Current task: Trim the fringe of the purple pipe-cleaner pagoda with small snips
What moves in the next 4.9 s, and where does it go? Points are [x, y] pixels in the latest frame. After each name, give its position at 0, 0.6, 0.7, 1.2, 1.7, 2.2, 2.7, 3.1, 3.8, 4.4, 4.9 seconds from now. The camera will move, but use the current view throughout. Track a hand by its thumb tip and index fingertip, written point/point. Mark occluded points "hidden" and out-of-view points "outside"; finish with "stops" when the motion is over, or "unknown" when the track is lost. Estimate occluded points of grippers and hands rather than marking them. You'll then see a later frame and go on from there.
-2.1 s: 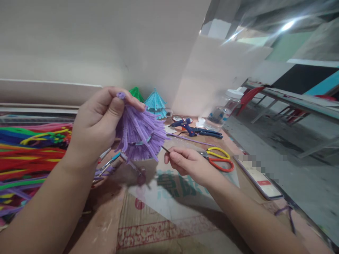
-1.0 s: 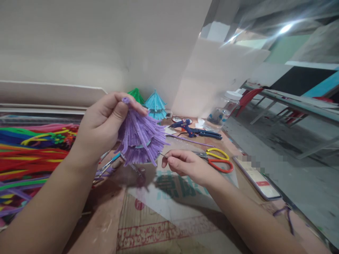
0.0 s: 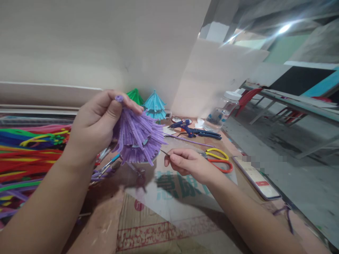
small dark snips: [166, 153] [165, 156] [165, 156] [165, 156] [165, 157] [166, 155] [166, 155] [165, 156] [166, 156] [166, 158] [167, 162]
right hand: [167, 155]/[167, 166] [166, 157]/[165, 169] [166, 157]/[165, 169] [165, 157]/[165, 170] [165, 158]/[165, 170] [167, 157]/[166, 169] [167, 157]/[166, 169] [166, 157]/[166, 169] [167, 158]/[165, 170] [166, 159]/[165, 171] [170, 166]/[169, 174]

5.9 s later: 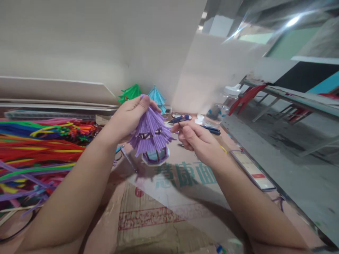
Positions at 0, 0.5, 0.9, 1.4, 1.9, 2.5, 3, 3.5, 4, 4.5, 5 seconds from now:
purple pipe-cleaner pagoda: [150, 129] [137, 119] [140, 120] [143, 122] stops
small dark snips: [179, 130] [163, 155] [165, 150] [164, 150] [164, 149] [165, 149] [165, 148] [165, 148] [164, 149] [163, 150] [162, 151]
left hand: [152, 93]/[157, 111] [112, 79]/[134, 96] [124, 87]/[144, 103] [127, 90]/[147, 103] [131, 91]/[148, 105] [132, 91]/[148, 105] unknown
right hand: [181, 125]/[172, 134] [166, 153]/[162, 166] [165, 146]/[162, 160] [165, 147]/[161, 161] [165, 148]/[162, 161] [166, 146]/[162, 159] [165, 146]/[162, 159] [166, 147]/[161, 159] [165, 147]/[161, 161] [165, 148]/[160, 161] [163, 150]/[159, 162]

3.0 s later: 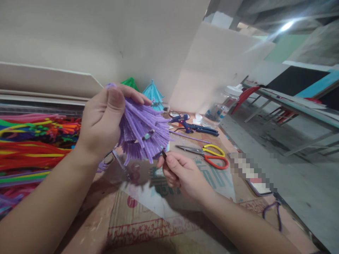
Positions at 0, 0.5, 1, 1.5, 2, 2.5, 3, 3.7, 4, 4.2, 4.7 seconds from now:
right hand: [166, 155]/[160, 167] [166, 156]/[159, 168] [165, 157]/[159, 170] [165, 157]/[158, 170] [163, 159]/[157, 172] [163, 160]/[157, 174] [165, 158]/[158, 172] [165, 156]/[159, 170] stops

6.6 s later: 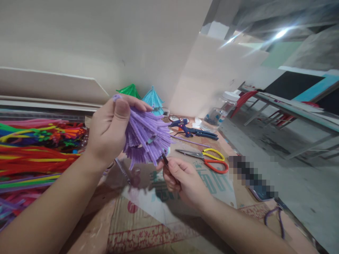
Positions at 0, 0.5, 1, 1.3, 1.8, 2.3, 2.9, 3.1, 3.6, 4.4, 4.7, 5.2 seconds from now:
left hand: [126, 96]/[145, 111] [132, 100]/[148, 113] [123, 96]/[143, 110] [123, 93]/[141, 109] [131, 98]/[146, 111] [131, 99]/[146, 112] [130, 98]/[145, 111] [130, 98]/[145, 112] [134, 100]/[147, 112] stops

